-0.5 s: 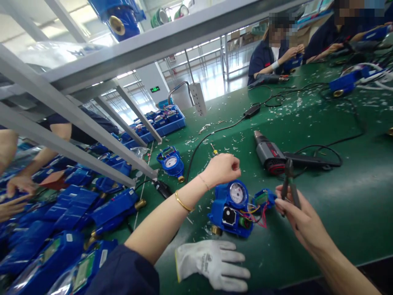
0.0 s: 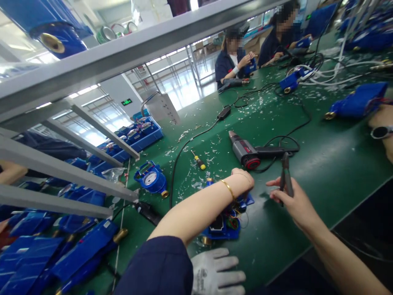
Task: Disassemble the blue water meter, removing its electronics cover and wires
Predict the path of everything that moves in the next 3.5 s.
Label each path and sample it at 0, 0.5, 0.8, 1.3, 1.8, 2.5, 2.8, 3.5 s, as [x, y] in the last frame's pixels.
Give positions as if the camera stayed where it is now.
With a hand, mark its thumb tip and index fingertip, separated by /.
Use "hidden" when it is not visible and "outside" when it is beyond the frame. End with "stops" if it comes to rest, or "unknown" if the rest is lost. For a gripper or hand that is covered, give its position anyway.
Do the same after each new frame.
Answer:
black-handled cutting pliers: [286, 177] [292, 183] [233, 230] [242, 244] [242, 254] [247, 250] [263, 229] [249, 245]
blue electronics cover with wires: [245, 199] [228, 195] [205, 220] [215, 233] [219, 238] [217, 232] [210, 232] [215, 234]
left hand: [249, 199]/[249, 185] [226, 179]/[224, 178] [191, 220]/[190, 225] [199, 239]/[203, 255] [208, 245]/[210, 267] [205, 243]/[206, 262] [198, 241]/[198, 257] [204, 247]/[203, 257]
right hand: [272, 189]/[274, 183] [276, 196]/[275, 181] [248, 224]/[243, 206] [272, 258]/[258, 227] [271, 277]/[251, 244] [271, 272]/[243, 255] [272, 248]/[253, 221] [269, 273]/[246, 235]

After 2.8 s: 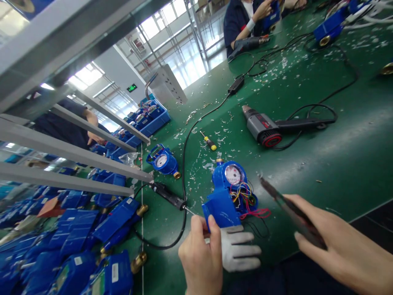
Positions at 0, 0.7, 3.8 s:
black-handled cutting pliers: [292, 212] [267, 230] [287, 234]
blue electronics cover with wires: [222, 210] [228, 211] [235, 201]
left hand: [210, 219]/[211, 233] [217, 224]/[216, 233] [224, 208]/[228, 226]
right hand: [292, 228]/[270, 201] [287, 250]/[261, 213] [320, 238]/[278, 205]

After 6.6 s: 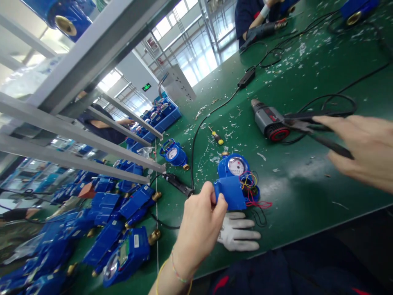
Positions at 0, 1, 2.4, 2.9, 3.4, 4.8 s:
black-handled cutting pliers: hidden [246, 174] [311, 222] hidden hidden [294, 252]
blue electronics cover with wires: [230, 193] [205, 205] [273, 224] [262, 234] [253, 231] [254, 228]
left hand: [220, 195]/[216, 205] [196, 208]/[194, 222] [257, 228]/[279, 268] [263, 240]/[279, 245] [254, 230]/[271, 244] [253, 228]/[265, 238]

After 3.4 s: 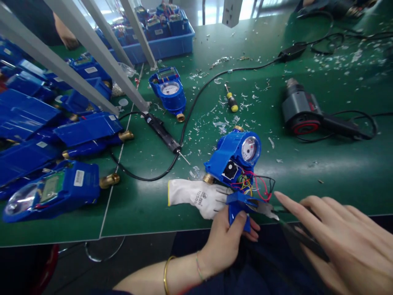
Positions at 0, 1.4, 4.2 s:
left hand: [248, 208]/[253, 223] [240, 205]/[244, 216] [248, 204]/[245, 204]

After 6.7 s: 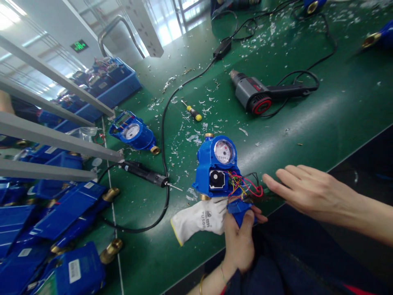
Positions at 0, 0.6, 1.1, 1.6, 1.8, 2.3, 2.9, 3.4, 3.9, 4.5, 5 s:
black-handled cutting pliers: [274, 193] [293, 221] [288, 230] [285, 231] [284, 231] [287, 232] [293, 232] [315, 203] [301, 214] [299, 207] [288, 207]
left hand: [251, 207]/[251, 209] [253, 205]/[257, 210] [251, 206]/[254, 206] [249, 207]/[256, 210] [249, 207]/[257, 209] [250, 208]/[255, 210] [249, 207]/[254, 209] [252, 209]/[261, 211] [253, 210]/[266, 216] [254, 212]/[267, 220] [254, 213]/[266, 221]
right hand: [283, 187]/[265, 183] [313, 226]/[289, 203] [294, 243]/[271, 210] unknown

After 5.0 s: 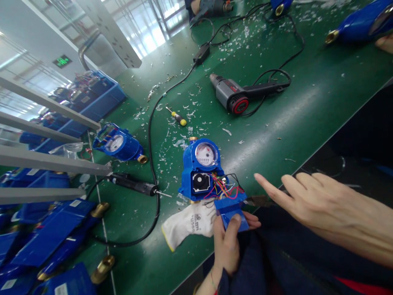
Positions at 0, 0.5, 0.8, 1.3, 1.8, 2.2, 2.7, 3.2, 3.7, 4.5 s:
black-handled cutting pliers: [268, 202] [288, 203] [281, 201] [270, 220] [267, 221] [267, 224] [273, 216] [285, 214] [265, 206] [259, 201]
blue electronics cover with wires: [232, 210] [231, 210] [237, 215] [239, 211] [237, 211] [239, 212] [241, 211] [233, 204] [228, 201] [228, 201]
left hand: [239, 212]/[253, 218] [239, 212]/[251, 217] [238, 216]/[254, 214] [243, 212]/[257, 220] [245, 212]/[254, 221] [247, 212]/[253, 224] [247, 211]/[254, 219] [239, 203]/[246, 207] [236, 202]/[237, 200] [235, 201]/[237, 200]
right hand: [303, 192]/[261, 178] [307, 199]/[278, 182] [295, 199]/[275, 187] [278, 223]/[267, 201] [279, 226]/[264, 208] [276, 227]/[266, 222] [280, 223]/[267, 214] [300, 223]/[280, 196] [282, 214]/[264, 192] [281, 210]/[259, 195]

